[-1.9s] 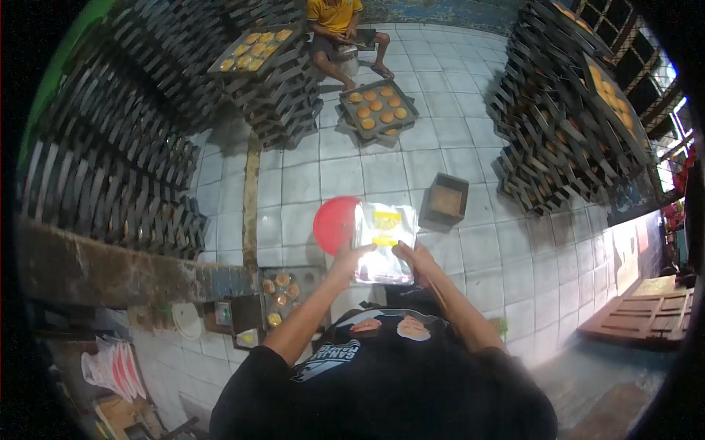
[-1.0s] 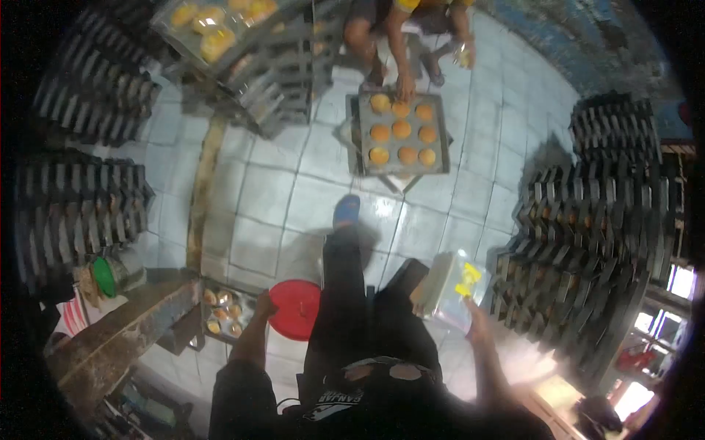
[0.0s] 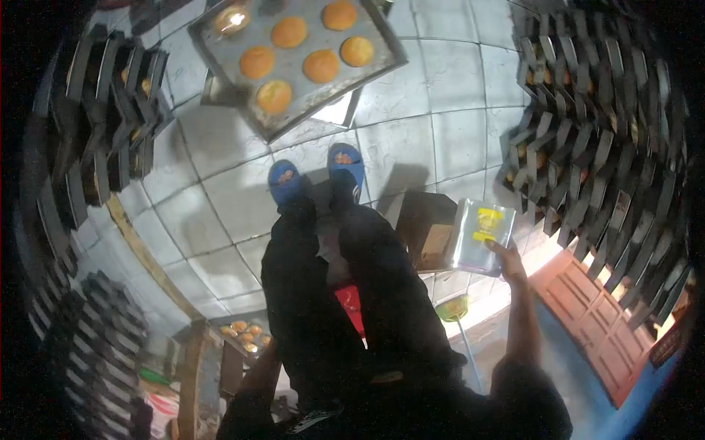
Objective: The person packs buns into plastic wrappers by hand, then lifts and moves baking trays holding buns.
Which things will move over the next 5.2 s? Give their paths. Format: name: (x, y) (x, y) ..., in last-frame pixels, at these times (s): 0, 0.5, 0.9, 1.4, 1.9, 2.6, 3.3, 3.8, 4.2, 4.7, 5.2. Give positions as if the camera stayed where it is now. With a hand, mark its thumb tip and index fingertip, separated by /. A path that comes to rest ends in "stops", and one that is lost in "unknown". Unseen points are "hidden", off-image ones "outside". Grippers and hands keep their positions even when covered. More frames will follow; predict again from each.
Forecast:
thick stack of plastic wrappers: (481, 236) (455, 263) (452, 264) (446, 250) (444, 243) stops
thin stack of plastic wrappers: hidden hidden hidden hidden hidden (314, 285) (324, 316) stops
round golden bun: (273, 97) (273, 97) (273, 97) (273, 97) (273, 97) (273, 97) (273, 97) (273, 97) (263, 111) (275, 275) (276, 388)
clear wrapper with yellow label: hidden hidden hidden hidden hidden hidden hidden (189, 307) (195, 274) (176, 280) (229, 368)
left hand: (293, 326)/(289, 315) (269, 284)/(262, 270) (268, 328)/(251, 303) (322, 330)/(304, 319) (307, 330)/(289, 320) (307, 388)/(296, 366) (324, 361)/(324, 364) (212, 322)/(212, 306) (213, 295)/(214, 278) (190, 296)/(197, 276) (237, 371)/(251, 354)
right hand: (491, 243)/(494, 228) (464, 269)/(468, 253) (463, 272)/(463, 254) (443, 248)/(446, 246) (438, 240)/(439, 238) (329, 393)/(318, 400) (361, 370)/(349, 381) (277, 108)/(286, 99) (254, 121)/(257, 102) (280, 317)/(264, 284) (298, 392)/(293, 419)

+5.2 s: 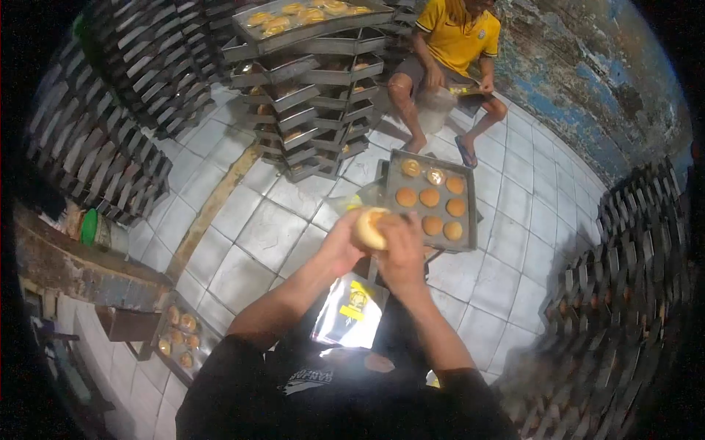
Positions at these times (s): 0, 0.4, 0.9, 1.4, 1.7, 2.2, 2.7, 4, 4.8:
round golden bun: (372, 228) (342, 228) (339, 209) (333, 221) (317, 218) (322, 219) (328, 223) (328, 225) (339, 229)
clear wrapper with yellow label: (352, 206) (337, 214) (334, 207) (329, 217) (311, 214) (317, 215) (327, 218) (326, 220) (337, 224)
left hand: (361, 207)/(377, 212) (340, 232)/(358, 229) (308, 202)/(343, 197) (302, 210)/(337, 204) (283, 207)/(317, 199) (289, 207)/(320, 199) (300, 207)/(330, 202) (300, 210)/(333, 210) (309, 213)/(341, 212)
right hand: (380, 242)/(386, 224) (351, 261)/(343, 232) (343, 247)/(340, 233) (327, 261)/(333, 261) (332, 264)/(338, 256) (329, 264)/(337, 257) (327, 314)/(332, 302) (330, 266)/(337, 257) (327, 264)/(333, 257)

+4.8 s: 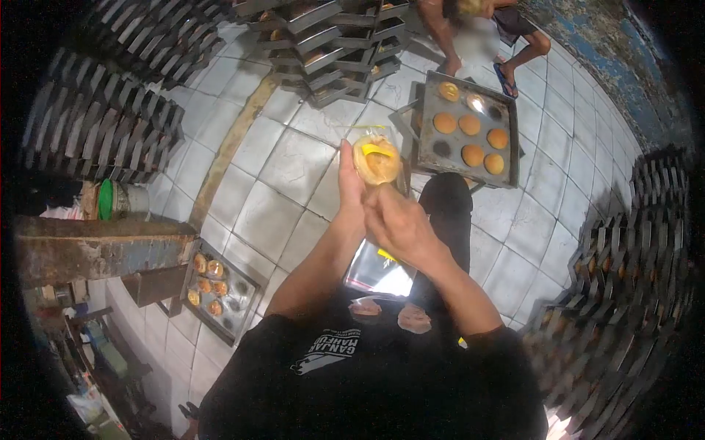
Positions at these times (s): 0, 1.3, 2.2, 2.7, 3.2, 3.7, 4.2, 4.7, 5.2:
thin stack of plastic wrappers: (381, 265) (381, 265) (381, 265) (381, 265) (381, 265) (381, 265) (381, 265) (390, 251) (389, 258)
round golden bun: (377, 161) (389, 192) (395, 198) (391, 197) (396, 192) (391, 169) (451, 154) (444, 146) (444, 146)
clear wrapper with yellow label: (377, 156) (391, 190) (397, 196) (393, 194) (396, 185) (391, 169) (451, 154) (444, 146) (444, 146)
left hand: (340, 143)/(381, 141) (346, 159)/(382, 163) (346, 144)/(358, 157) (356, 147)/(358, 156) (345, 137)/(353, 147) (346, 169)/(349, 178) (389, 168)/(386, 150) (376, 238)/(382, 224) (397, 216)/(398, 223)
right hand: (366, 208)/(374, 200) (389, 213)/(397, 190) (417, 151)/(414, 172) (426, 143)/(421, 159) (430, 141)/(423, 158) (423, 172)/(424, 190) (453, 167)/(470, 152) (423, 254)/(427, 223) (491, 195)/(483, 186)

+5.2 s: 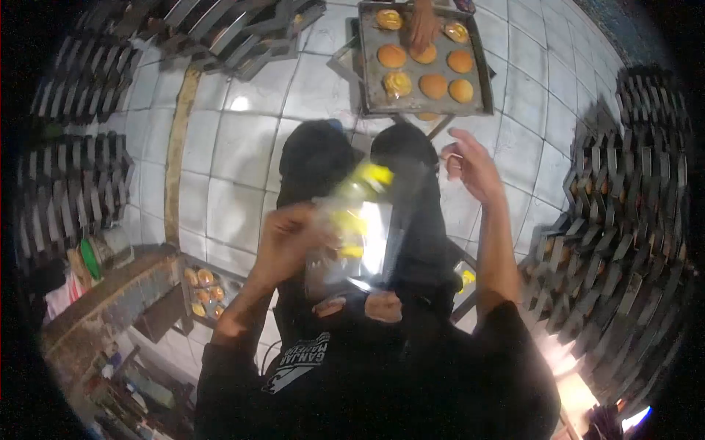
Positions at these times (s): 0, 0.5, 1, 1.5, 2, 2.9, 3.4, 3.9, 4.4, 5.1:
round golden bun: (433, 86) (432, 84) (432, 73) (390, 153) (315, 141) (321, 171) (343, 138) (391, 108) (424, 82) (424, 82)
clear wrapper with yellow label: (359, 200) (270, 183) (297, 128) (343, 75) (322, 103) (334, 156) (350, 129) (393, 110) (424, 82) (424, 82)
left hand: (328, 227)/(334, 230) (304, 136)/(304, 139) (298, 114)/(319, 119) (312, 116)/(346, 114) (271, 183)/(296, 155) (247, 178)/(289, 174) (248, 153)/(261, 160) (295, 160)/(285, 131) (343, 264)/(344, 236) (294, 133)/(304, 133)
right hand: (460, 149)/(447, 138) (428, 75)/(437, 74) (436, 68)/(438, 66) (387, 198)/(395, 169) (316, 233)/(282, 198) (292, 259)/(285, 246) (341, 111)/(342, 131) (403, 153)/(396, 153) (389, 255)/(389, 232) (472, 85)/(471, 92)

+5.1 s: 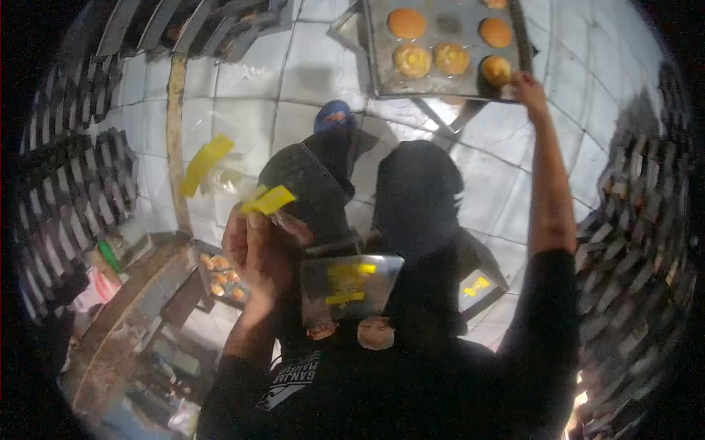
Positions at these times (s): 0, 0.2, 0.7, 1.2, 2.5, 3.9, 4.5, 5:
round golden bun: (496, 71) (495, 70) (511, 87) (358, 297) (259, 180) (290, 205) (331, 181) (372, 180)
clear wrapper with yellow label: (242, 185) (221, 207) (276, 136) (367, 79) (300, 119) (318, 154) (348, 146) (381, 162)
left hand: (252, 214)/(268, 202) (240, 209)/(247, 198) (231, 219)/(256, 194) (260, 303)/(301, 278) (178, 244)/(213, 225) (183, 302)/(207, 298) (194, 276)/(216, 279) (272, 276)/(275, 269)
right hand: (513, 71)/(510, 77) (496, 60)/(505, 63) (524, 96)/(510, 76) (353, 351)/(340, 383) (251, 364)/(250, 362) (279, 367)/(260, 381) (271, 297)/(300, 285) (334, 308)/(346, 264)

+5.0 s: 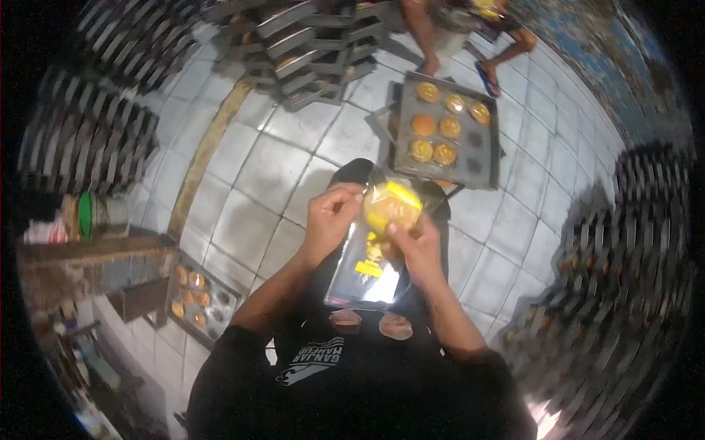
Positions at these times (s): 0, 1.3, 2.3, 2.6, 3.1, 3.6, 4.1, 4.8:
round golden bun: (391, 208) (478, 166) stops
round golden bun: (423, 124) (421, 126) (404, 201) (388, 187) (366, 144) (323, 138) (326, 156) (367, 190)
clear wrapper with yellow label: (393, 206) (478, 166) stops
clear wrapper with yellow label: hidden (352, 175) (382, 138) (373, 153) (361, 149) (313, 145) (315, 161) (358, 196)
left hand: (356, 202)/(361, 197) (347, 184)/(346, 185) (377, 141)/(384, 145) (373, 164)/(393, 166) (361, 155)/(356, 136) (276, 136)/(309, 121) (280, 153)/(317, 139) (322, 167)/(329, 177)
right hand: (399, 219)/(405, 202) (423, 119)/(427, 121) (410, 221)/(415, 205) (392, 226)/(394, 203) (375, 193)/(364, 172) (338, 347)/(351, 338) (353, 265)/(359, 254) (400, 156)/(401, 176)

